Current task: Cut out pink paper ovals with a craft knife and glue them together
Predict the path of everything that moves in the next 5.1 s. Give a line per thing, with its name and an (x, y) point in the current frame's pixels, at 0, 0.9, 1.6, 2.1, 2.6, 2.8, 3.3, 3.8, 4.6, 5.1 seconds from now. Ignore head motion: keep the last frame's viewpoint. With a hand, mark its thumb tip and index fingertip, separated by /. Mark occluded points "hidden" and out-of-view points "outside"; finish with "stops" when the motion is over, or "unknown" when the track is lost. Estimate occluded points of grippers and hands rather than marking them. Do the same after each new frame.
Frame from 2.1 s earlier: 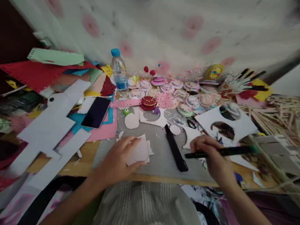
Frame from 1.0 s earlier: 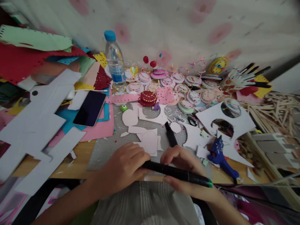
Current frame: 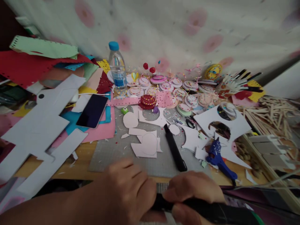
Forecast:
black marker with green end: (211, 211) hidden (167, 142) (164, 145) stops
black marker cap: (157, 202) (84, 147) (130, 141) stops
left hand: (164, 210)/(143, 200) (98, 146)/(100, 152) (138, 154)/(133, 143) stops

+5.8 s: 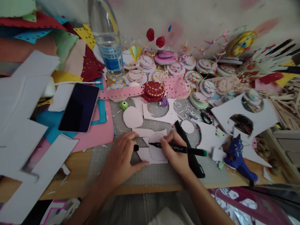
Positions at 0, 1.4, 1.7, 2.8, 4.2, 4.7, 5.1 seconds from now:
black marker with green end: (180, 149) outside (247, 222) (207, 130) stops
black marker cap: (136, 148) outside (195, 221) (204, 114) stops
black craft knife: (189, 151) (189, 151) (189, 151) (200, 151) (183, 155) (181, 157) (182, 160)
pale pink paper piece with drawn oval: (157, 148) (157, 148) (157, 148) (153, 150) (156, 154) stops
left hand: (147, 160)/(139, 149) outside outside (160, 167)/(160, 136) (157, 165)/(159, 137) stops
right hand: (162, 138)/(170, 147) outside unknown

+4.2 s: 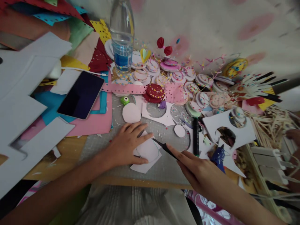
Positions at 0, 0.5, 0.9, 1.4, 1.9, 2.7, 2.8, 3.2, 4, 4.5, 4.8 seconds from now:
black craft knife: (172, 154) (171, 156) (171, 159) (172, 165) (174, 172) (187, 160) (188, 160) (189, 160) (181, 161) (176, 156) (176, 157)
pale pink paper piece with drawn oval: (148, 151) (148, 152) (149, 151) (149, 152) (149, 151) (154, 151) (154, 151) (153, 149) (157, 149) stops
pale pink paper strip: hidden hidden hidden hidden hidden (137, 161) (139, 162) (143, 163) hidden hidden hidden
left hand: (147, 160)/(153, 135) (147, 159)/(153, 135) (147, 159)/(153, 135) (147, 158)/(153, 134) (146, 157)/(153, 134) (143, 156)/(162, 140) (144, 156)/(161, 141) (144, 154)/(159, 138) (150, 160)/(158, 140) (153, 160)/(158, 140) (153, 159)/(157, 141)
right hand: (182, 163)/(167, 144) (182, 166)/(167, 146) (182, 172)/(168, 150) (185, 182)/(170, 155) (186, 190)/(173, 161) (191, 165)/(190, 147) (192, 166)/(191, 148) (193, 166)/(190, 148) (185, 167)/(177, 146) (185, 165)/(174, 145) (186, 168)/(175, 147)

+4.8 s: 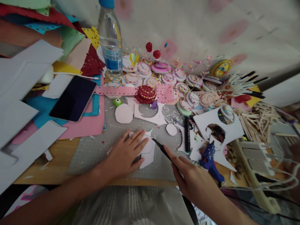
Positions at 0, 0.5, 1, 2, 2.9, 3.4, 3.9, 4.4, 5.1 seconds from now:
black craft knife: (167, 154) (168, 161) (187, 159) (183, 157) stops
pale pink paper piece with drawn oval: (147, 149) (146, 148) (146, 148) (148, 175) (154, 199) (147, 187) (145, 193) (142, 197) (142, 201)
pale pink paper strip: hidden hidden hidden (126, 195) outside (123, 221) outside outside outside
left hand: (145, 158)/(149, 140) (145, 158)/(149, 140) (145, 155)/(150, 138) (156, 173)/(139, 166) (167, 192)/(150, 182) (159, 186)/(147, 178) (157, 190)/(141, 177) (154, 193)/(143, 182) (153, 203)/(143, 188)
right hand: (177, 165)/(165, 145) (176, 172)/(166, 149) (187, 168)/(187, 146) (165, 164)/(165, 171) (177, 174)/(177, 180) (170, 161)/(164, 161) (163, 172)/(163, 185) (164, 171)/(162, 183) (164, 181)/(159, 190)

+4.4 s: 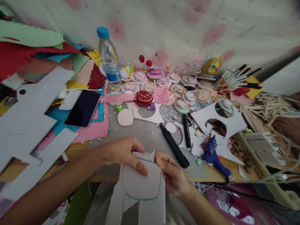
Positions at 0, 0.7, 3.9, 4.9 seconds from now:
pale pink paper piece with drawn oval: (142, 181) (142, 185) (139, 162) (154, 152)
pale pink paper strip: (116, 205) (114, 207) (114, 146) (139, 127)
left hand: (150, 176)/(142, 170) (150, 184)/(143, 175) (135, 163)/(137, 156) (138, 151)/(135, 167)
right hand: (158, 157)/(160, 171) (159, 166)/(158, 178) (153, 156)/(159, 171) (156, 156)/(160, 169)

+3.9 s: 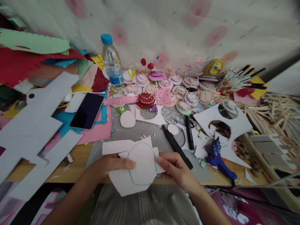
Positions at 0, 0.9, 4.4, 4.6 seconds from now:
pale pink paper piece with drawn oval: (142, 164) (157, 154) (166, 144) (154, 148)
pale pink paper strip: (117, 147) (140, 131) stops
left hand: (138, 165)/(140, 158) (141, 153)/(138, 168) unknown
right hand: (156, 158)/(162, 173) (159, 157)/(163, 170) (170, 151)/(172, 157) (158, 154)/(160, 161)

